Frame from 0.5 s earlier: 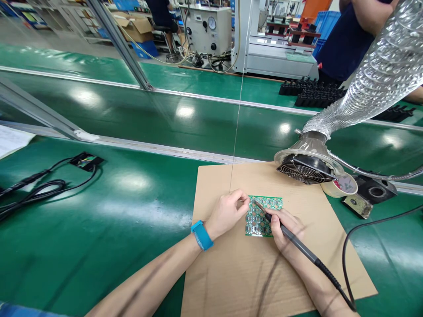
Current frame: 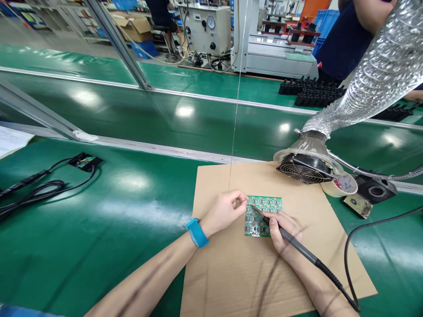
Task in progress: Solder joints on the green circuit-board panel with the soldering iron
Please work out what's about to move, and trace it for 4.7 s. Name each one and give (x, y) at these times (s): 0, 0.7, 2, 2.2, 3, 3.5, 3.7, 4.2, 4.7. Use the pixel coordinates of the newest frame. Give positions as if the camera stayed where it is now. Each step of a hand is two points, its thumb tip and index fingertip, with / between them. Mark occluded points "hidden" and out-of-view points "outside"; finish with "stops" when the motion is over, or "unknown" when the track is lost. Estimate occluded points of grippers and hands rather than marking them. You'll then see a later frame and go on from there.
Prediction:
soldering iron: (287, 235) (284, 231) (286, 232) (291, 237) (284, 243) (285, 245) stops
thin solder wire: (233, 150) (233, 150) (233, 150) (233, 150) (241, 151) (242, 152) (243, 152) (237, 152) (239, 152)
right hand: (272, 218)/(262, 215) (270, 216)/(260, 214) (271, 216)/(261, 214) (278, 219)/(267, 217) (270, 225)/(262, 222) (271, 227)/(263, 224) stops

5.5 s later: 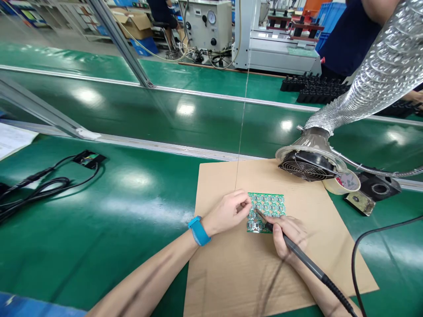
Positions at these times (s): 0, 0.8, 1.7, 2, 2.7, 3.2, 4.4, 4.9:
soldering iron: (290, 243) (287, 244) (286, 243) (286, 243) (289, 242) (286, 239) (301, 248) (289, 258)
thin solder wire: (239, 150) (241, 151) (241, 151) (246, 150) (239, 150) (241, 149) (230, 147) (231, 148)
right hand: (275, 225)/(266, 221) (272, 226)/(262, 223) (271, 226)/(261, 223) (271, 226)/(262, 224) (275, 225)/(265, 221) (271, 223)/(261, 221) (285, 228)/(274, 223) (277, 238)/(268, 232)

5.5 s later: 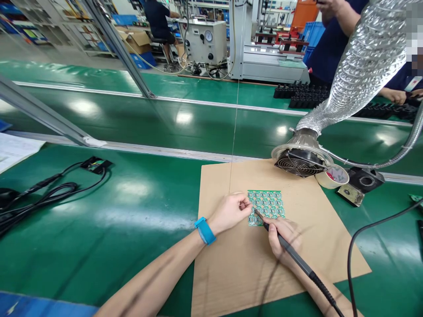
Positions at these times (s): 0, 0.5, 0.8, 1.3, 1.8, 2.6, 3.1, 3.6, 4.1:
left hand: (249, 206)/(248, 210) (250, 207)/(248, 212) (250, 208)/(248, 213) (249, 210)/(247, 214) (247, 198)/(246, 202) (246, 211)/(246, 215) stops

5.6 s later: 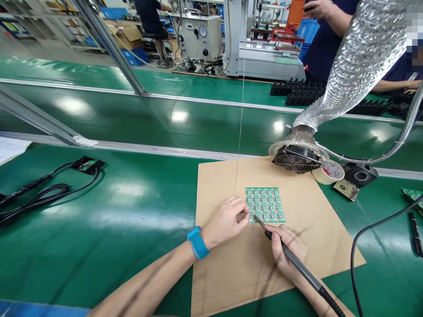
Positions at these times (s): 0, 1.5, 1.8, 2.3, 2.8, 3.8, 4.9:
soldering iron: (287, 252) (290, 254) (290, 254) (287, 252) (290, 261) (284, 260) (282, 259)
thin solder wire: (239, 151) (213, 153) (228, 153) (229, 155) (225, 156) stops
left hand: (247, 213)/(246, 217) (242, 209)/(241, 210) (249, 217)/(245, 220) (247, 216)/(245, 220) (240, 218)/(241, 222) stops
right hand: (275, 235)/(266, 228) (278, 236)/(269, 231) (278, 237)/(269, 233) (275, 236)/(265, 230) (277, 241)/(267, 238) (271, 241)/(261, 237) (269, 240)/(259, 235)

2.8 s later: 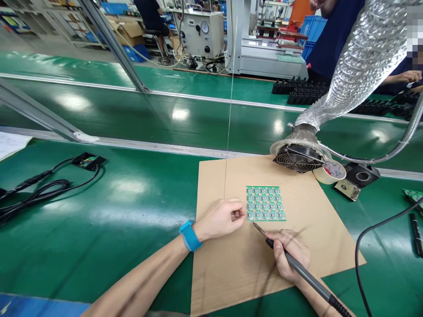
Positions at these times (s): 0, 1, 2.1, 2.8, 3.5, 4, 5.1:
soldering iron: (291, 260) (284, 259) (282, 257) (292, 255) (387, 217) (394, 226) (368, 188)
thin solder wire: (227, 154) (226, 156) (228, 156) (212, 142) (229, 127) stops
left hand: (241, 217)/(241, 220) (240, 217)/(241, 220) (241, 217)/(241, 221) (229, 188)/(232, 188) (265, 232)/(262, 190) (271, 224)/(269, 190) (272, 230)/(270, 195)
right hand: (278, 240)/(267, 237) (272, 240)/(261, 235) (270, 239)/(260, 234) (278, 237)/(269, 231) (377, 199)/(364, 189) (384, 200)/(368, 189) (358, 184)/(352, 188)

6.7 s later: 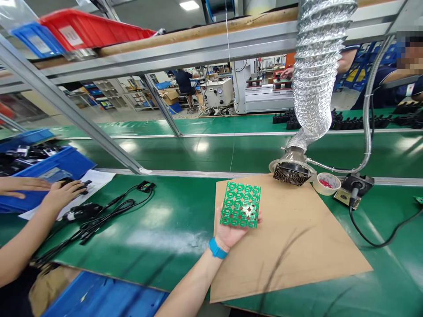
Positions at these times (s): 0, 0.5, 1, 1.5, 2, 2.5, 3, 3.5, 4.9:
green circuit-board panel: (241, 205) (242, 206) (240, 204) (239, 203) (243, 206) (260, 200) (258, 201) (258, 202) (261, 200)
left hand: (246, 214)/(250, 196) (223, 200)/(251, 200) (224, 200)/(249, 199) (224, 200)/(250, 199) (237, 207)/(249, 197) (259, 216)/(258, 185) (243, 189)/(247, 186) (243, 190)/(248, 189) (249, 201)/(250, 187)

